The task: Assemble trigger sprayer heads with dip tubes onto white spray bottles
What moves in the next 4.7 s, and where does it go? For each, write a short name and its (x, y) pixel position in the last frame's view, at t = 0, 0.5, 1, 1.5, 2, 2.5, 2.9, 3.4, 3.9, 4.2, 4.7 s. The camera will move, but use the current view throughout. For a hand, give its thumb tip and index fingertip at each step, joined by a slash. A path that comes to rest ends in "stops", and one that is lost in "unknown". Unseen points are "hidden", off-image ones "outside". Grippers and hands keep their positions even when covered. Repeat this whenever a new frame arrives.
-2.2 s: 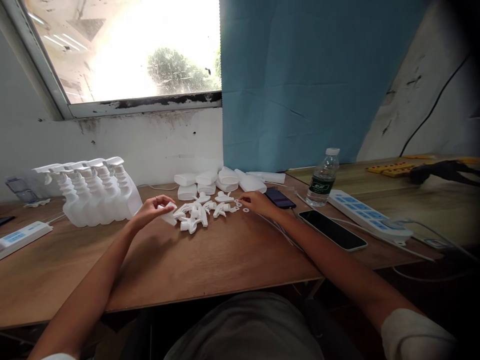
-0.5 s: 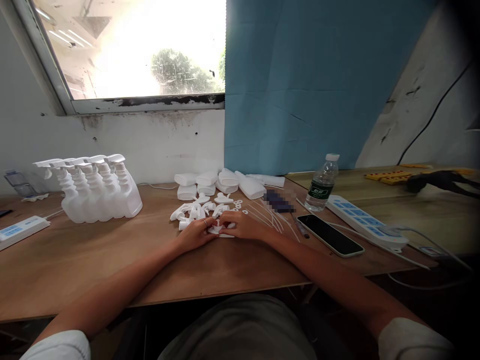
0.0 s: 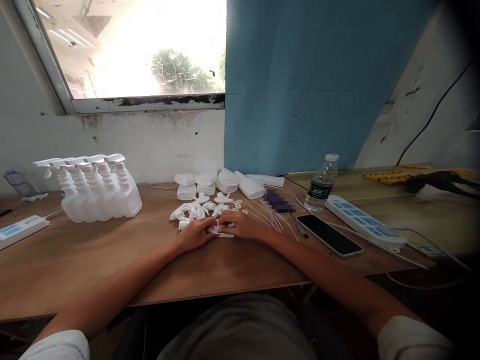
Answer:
white trigger sprayer head: (223, 232) (225, 231) (223, 231) (225, 232) (226, 232) (226, 232) (226, 234) (225, 232) (225, 234) (225, 226) (217, 219)
thin white dip tube: hidden hidden hidden (265, 219) (256, 174) (234, 179) (236, 182) (224, 192) (224, 195) (231, 195) hidden
left hand: (216, 235)/(216, 229) (217, 236)/(222, 226) (217, 237)/(219, 227) (217, 237)/(219, 224) (219, 238)/(218, 230) (219, 238)/(220, 229) (219, 239)/(219, 229) (219, 238)/(218, 230) (219, 238)/(218, 229) (221, 232)/(215, 215) (209, 210)/(209, 197)
right hand: (220, 231)/(220, 230) (243, 207)/(238, 203) (257, 214)/(251, 211) (252, 190)/(252, 187) (236, 195)/(232, 199) (222, 212)/(224, 218) (223, 214)/(224, 220) (220, 219)/(224, 223) (219, 220)/(221, 224) (233, 205)/(224, 202) (230, 217)/(221, 217)

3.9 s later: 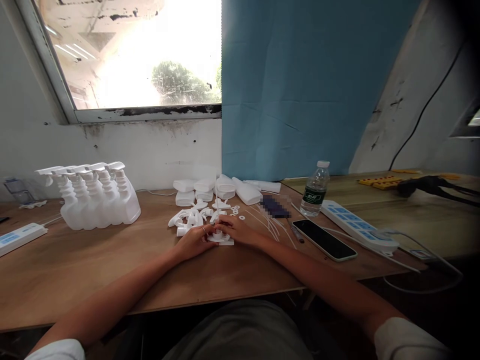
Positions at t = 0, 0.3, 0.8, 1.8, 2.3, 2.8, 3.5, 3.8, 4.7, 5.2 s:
white trigger sprayer head: (223, 239) (222, 231) (214, 224) (227, 201) (292, 167) (276, 173) (228, 172) (215, 172) stops
thin white dip tube: (221, 200) (227, 200) hidden hidden (257, 177) (243, 183) hidden hidden hidden hidden
white plastic spray bottle: (184, 185) (184, 185) (184, 185) (176, 191) (173, 194) (182, 198) (218, 221) (214, 223) stops
left hand: (217, 243)/(216, 234) (219, 236)/(213, 220) (206, 215)/(207, 203) unknown
right hand: (216, 224)/(218, 228) (230, 210)/(221, 207) (227, 222)/(218, 222) (235, 204)/(230, 197) (282, 169)/(278, 173) (267, 176)/(265, 179) (217, 181)/(224, 178) (207, 184)/(217, 180) (216, 187)/(213, 181) (214, 188)/(215, 179)

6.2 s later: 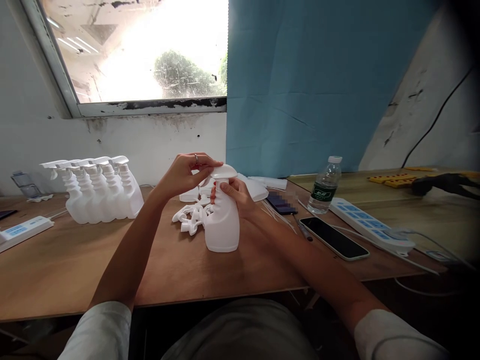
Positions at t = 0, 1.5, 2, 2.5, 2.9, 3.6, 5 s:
white trigger sprayer head: (223, 173) (135, 149) (127, 159) stops
white plastic spray bottle: (222, 223) (151, 186) (141, 193) stops
white trigger sprayer head: hidden hidden hidden hidden hidden (200, 209) (218, 231)
left hand: (216, 170)/(223, 167) (156, 194)/(144, 189) (146, 201)/(133, 195) (149, 201)/(132, 194) (176, 206)/(177, 203) (206, 210)/(203, 212) (220, 241)/(220, 228)
right hand: (222, 184)/(218, 186) (249, 189)/(248, 183) (251, 205)/(247, 206) (246, 215)/(242, 214) (247, 215)/(246, 214) (244, 213)/(243, 217) (225, 235)/(223, 228)

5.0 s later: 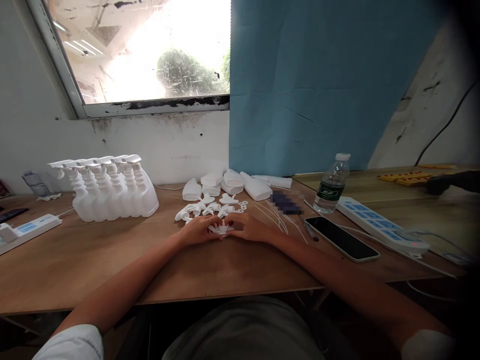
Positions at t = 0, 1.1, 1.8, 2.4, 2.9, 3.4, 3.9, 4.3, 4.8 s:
thin white dip tube: hidden hidden (287, 192) (250, 177) (246, 179) (243, 184) (231, 190) (224, 188) (229, 197)
left hand: (223, 240)/(222, 227) (221, 236)/(225, 223) (220, 236)/(225, 224) (222, 237)/(228, 220) (222, 237)/(227, 220) (222, 237)/(227, 220) (222, 237)/(227, 221) (223, 237)/(227, 223) (224, 234)/(224, 214)
right hand: (227, 234)/(225, 227) (244, 207)/(239, 199) (266, 210)/(262, 205) (246, 191)/(242, 193) (233, 202)/(233, 208) (232, 204)/(232, 210) (226, 208)/(226, 213) (224, 219)/(230, 222) (227, 216)/(227, 218)

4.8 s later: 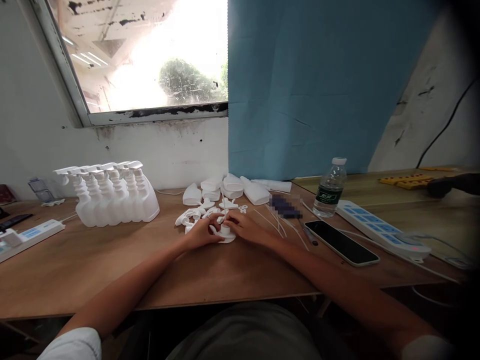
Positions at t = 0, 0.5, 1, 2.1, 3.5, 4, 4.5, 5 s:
white trigger sprayer head: (226, 233) (225, 218) (256, 192) (289, 173) (217, 168) stops
thin white dip tube: (227, 201) hidden hidden (253, 181) hidden hidden hidden hidden
white plastic spray bottle: (192, 195) (192, 195) (191, 192) (188, 187) (215, 214) stops
left hand: (223, 237)/(223, 218) (205, 195)/(203, 191) (191, 203)/(190, 197) (168, 186)/(175, 186) (212, 166)/(212, 165) (211, 168)/(207, 170) (209, 170)/(205, 172) (213, 170)/(210, 169)
right hand: (226, 219)/(226, 221) (236, 218)/(227, 215) (251, 195)/(257, 187) (278, 175)/(279, 179) (220, 175)/(213, 176) (215, 180)/(214, 173) (212, 180)/(211, 175) (212, 180)/(213, 177)

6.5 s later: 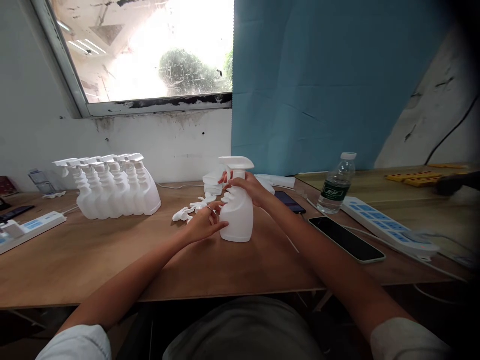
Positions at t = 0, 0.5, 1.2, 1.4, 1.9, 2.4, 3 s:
white trigger sprayer head: (238, 164) (181, 144) (144, 158) (138, 158) (133, 158) (138, 158) (138, 157)
white plastic spray bottle: (237, 214) (184, 183) (157, 190) (155, 190) stops
left hand: (228, 223)/(225, 206) (182, 193)/(175, 186) (159, 198)/(148, 191) (157, 198)/(145, 191) (152, 198)/(140, 191) (153, 198)/(142, 191) (154, 193)/(145, 189)
right hand: (228, 183)/(225, 180) (247, 174)/(242, 171) (239, 206)/(238, 209) (239, 210)/(238, 211) (238, 215)/(236, 212) (238, 215)/(236, 213) (246, 211)/(236, 209)

